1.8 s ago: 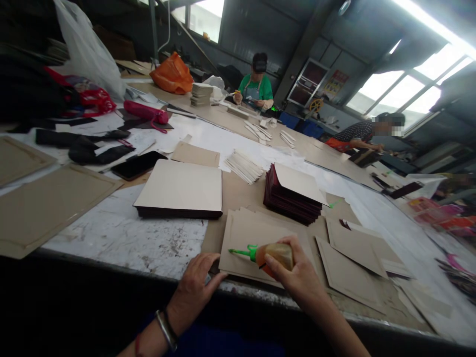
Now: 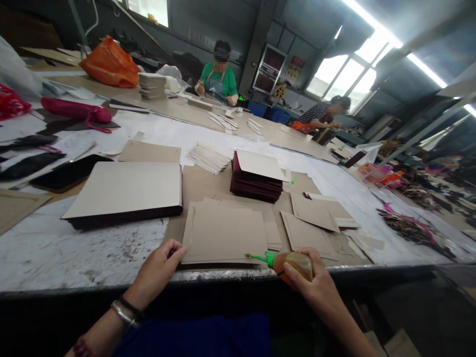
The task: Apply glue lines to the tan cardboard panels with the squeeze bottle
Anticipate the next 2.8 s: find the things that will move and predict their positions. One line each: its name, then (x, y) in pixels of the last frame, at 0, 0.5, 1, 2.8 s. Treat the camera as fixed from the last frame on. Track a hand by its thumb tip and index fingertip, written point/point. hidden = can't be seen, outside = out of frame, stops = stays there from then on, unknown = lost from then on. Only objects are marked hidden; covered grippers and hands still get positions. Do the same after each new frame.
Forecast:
squeeze glue bottle with green nozzle: (291, 265) (297, 249) (282, 221) (279, 224)
right hand: (286, 263)/(294, 257) (291, 245)/(300, 244) (278, 218)/(287, 216) (275, 220)/(284, 219)

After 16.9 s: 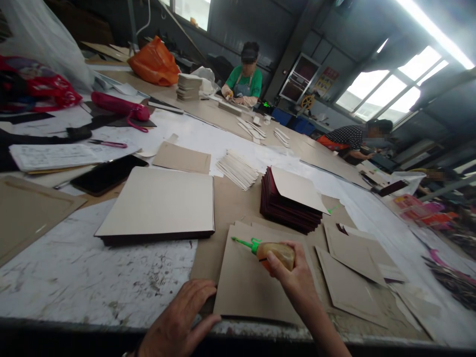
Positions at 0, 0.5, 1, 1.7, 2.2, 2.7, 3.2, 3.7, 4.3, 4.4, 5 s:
squeeze glue bottle with green nozzle: (274, 255) (344, 282) (396, 322) (397, 336) outside (391, 353) (326, 305) (289, 265) (279, 248) (278, 248) (281, 266)
tan cardboard panel: (257, 278) (257, 278) (257, 278) (261, 272) (205, 295) (256, 286) (270, 304) (265, 270) stops
left hand: (217, 314)/(217, 291) (217, 324)/(216, 288) (224, 315)/(216, 295) (224, 297)/(211, 297) (271, 221)/(265, 228) (289, 223)/(289, 223) (229, 317)/(241, 314) (235, 304)/(245, 292) (234, 303)/(242, 294) (230, 303)/(239, 294) (226, 300)/(237, 297)
right hand: (268, 251)/(279, 246) (354, 267)/(338, 265) (416, 309)/(392, 301) (413, 318)/(390, 310) (434, 348)/(399, 329) (403, 345)/(385, 334) (338, 291)/(323, 282) (284, 260)/(294, 256) (271, 244)/(282, 241) (273, 244)/(283, 241) (274, 264)/(284, 257)

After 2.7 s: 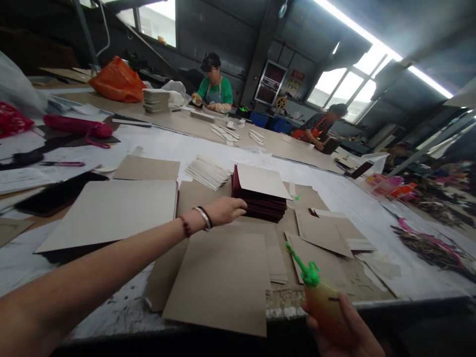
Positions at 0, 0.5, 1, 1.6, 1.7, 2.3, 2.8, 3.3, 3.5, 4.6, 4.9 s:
squeeze glue bottle with green nozzle: (326, 308) (263, 276) (239, 250) (232, 237) (232, 237) (231, 252) (232, 282) (244, 297) (260, 302) (306, 274) (299, 260)
tan cardboard panel: (222, 280) (228, 292) (227, 261) stops
left hand: (243, 213)/(244, 212) (178, 309)/(192, 304) (186, 296)/(199, 284) (182, 294)/(195, 286) (180, 295)/(193, 287) (177, 294)/(190, 289) (175, 292)/(186, 289) (177, 293)/(185, 290) (177, 294)/(186, 289) (175, 301)/(188, 289) (176, 301)/(188, 289)
right hand: (333, 298)/(324, 294) (268, 260)/(266, 258) (230, 245)/(247, 241) (223, 233)/(237, 230) (224, 233)/(238, 230) (222, 251)/(236, 243) (224, 282)/(237, 271) (237, 295)/(248, 285) (251, 301)/(264, 290) (299, 271)/(310, 267) (292, 258)/(302, 253)

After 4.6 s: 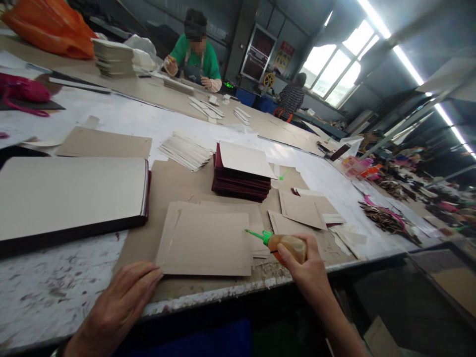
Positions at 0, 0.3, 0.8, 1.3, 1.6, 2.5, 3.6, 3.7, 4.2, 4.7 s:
squeeze glue bottle with green nozzle: (287, 248) (282, 236) (279, 226) (289, 255) (293, 274) (281, 255) (280, 278) (279, 291) (229, 307) (274, 311)
tan cardboard panel: (208, 242) (208, 242) (208, 242) (208, 242) (208, 242) (204, 238) (196, 244) (200, 246) stops
left hand: (148, 287)/(163, 273) (148, 288)/(163, 274) (146, 287)/(163, 274) (145, 289)/(162, 273) (145, 286)/(161, 273) (154, 260)/(148, 258) (143, 274)/(136, 278) (142, 276)/(136, 280) (146, 290)/(144, 291) (146, 294)/(142, 295)
right hand: (281, 246)/(292, 241) (275, 234)/(285, 229) (272, 224)/(282, 220) (282, 255)/(291, 249) (287, 274)/(293, 264) (274, 255)/(283, 246) (273, 275)/(283, 267) (271, 284)/(281, 276) (220, 308)/(234, 291) (267, 307)/(279, 298)

